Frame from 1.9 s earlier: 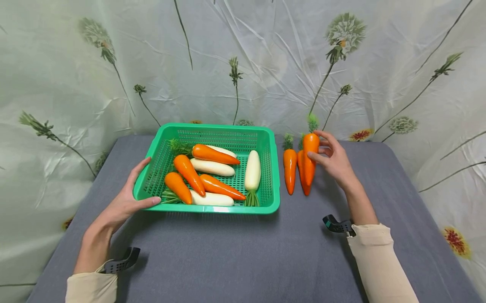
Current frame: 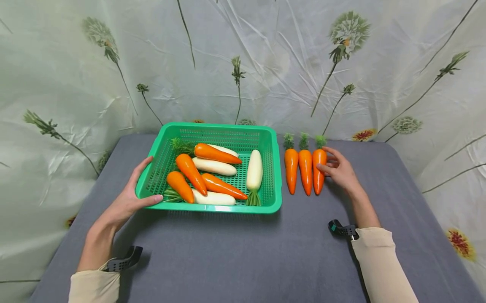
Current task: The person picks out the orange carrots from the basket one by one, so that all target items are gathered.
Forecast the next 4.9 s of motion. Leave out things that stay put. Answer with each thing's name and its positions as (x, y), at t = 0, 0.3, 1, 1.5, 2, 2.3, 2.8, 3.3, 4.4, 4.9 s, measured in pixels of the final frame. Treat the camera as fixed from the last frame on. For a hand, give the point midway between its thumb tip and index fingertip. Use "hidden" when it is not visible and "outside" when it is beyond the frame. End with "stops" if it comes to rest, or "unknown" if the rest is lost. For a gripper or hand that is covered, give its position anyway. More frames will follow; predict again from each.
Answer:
right hand: (319, 156) (319, 156) (323, 155) (319, 153) (304, 150) (295, 149) (280, 151) (264, 154) (234, 163) (227, 169)

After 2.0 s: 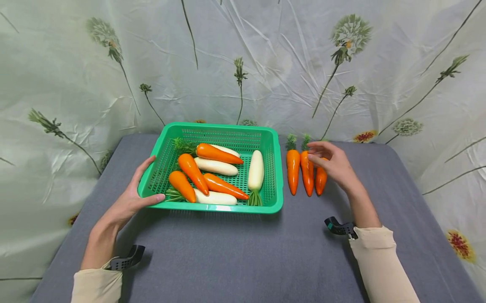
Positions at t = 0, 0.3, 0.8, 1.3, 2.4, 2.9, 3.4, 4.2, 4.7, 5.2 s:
right hand: (306, 151) (297, 149) (282, 151) (266, 154) (236, 163) (229, 169) (224, 180) (223, 187) (224, 183) (223, 174)

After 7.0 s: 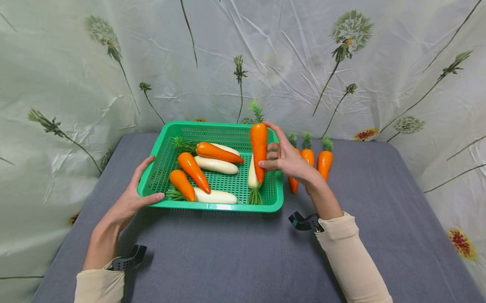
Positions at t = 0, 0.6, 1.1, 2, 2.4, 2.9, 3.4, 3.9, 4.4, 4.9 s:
orange toy carrot: (259, 149) (278, 145) (296, 146) (317, 159) (324, 163) (332, 167) stops
right hand: (259, 142) (279, 137) (296, 138) (318, 151) (326, 156) (335, 161) (336, 165) stops

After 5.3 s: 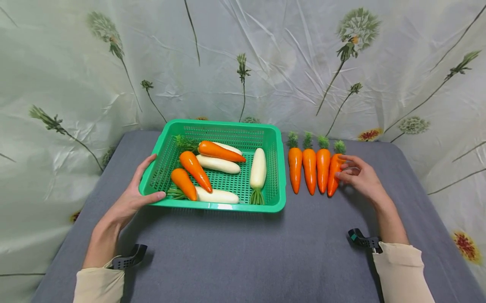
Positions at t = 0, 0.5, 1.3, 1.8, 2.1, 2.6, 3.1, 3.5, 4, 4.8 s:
orange toy carrot: (220, 151) (220, 151) (220, 151) (220, 151) (220, 151) (220, 151) (220, 151) (220, 151) (219, 152) (224, 162)
right hand: (336, 165) (323, 159) (296, 152) (281, 148) (271, 146) (255, 149) (242, 153) (234, 153) (226, 155) (226, 163)

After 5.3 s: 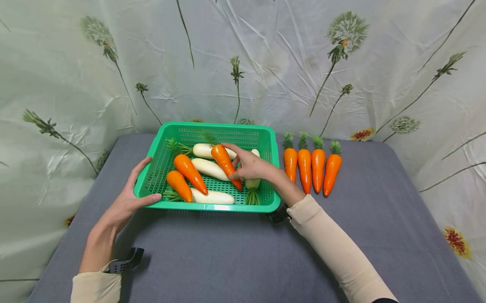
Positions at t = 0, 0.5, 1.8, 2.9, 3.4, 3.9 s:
orange toy carrot: (226, 164) (228, 160) (242, 148) (271, 141) (286, 141) (297, 144)
right hand: (222, 161) (224, 156) (239, 142) (270, 134) (285, 133) (297, 137)

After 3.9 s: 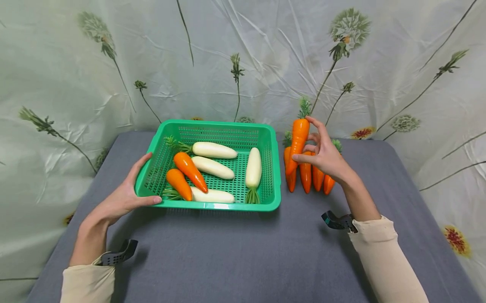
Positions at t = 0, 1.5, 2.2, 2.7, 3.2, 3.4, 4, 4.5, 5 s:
orange toy carrot: (298, 143) (330, 160) (339, 167) (342, 170) stops
right hand: (298, 136) (333, 153) (341, 161) (344, 164) (345, 166) (345, 166) (348, 167) (349, 163) (341, 162)

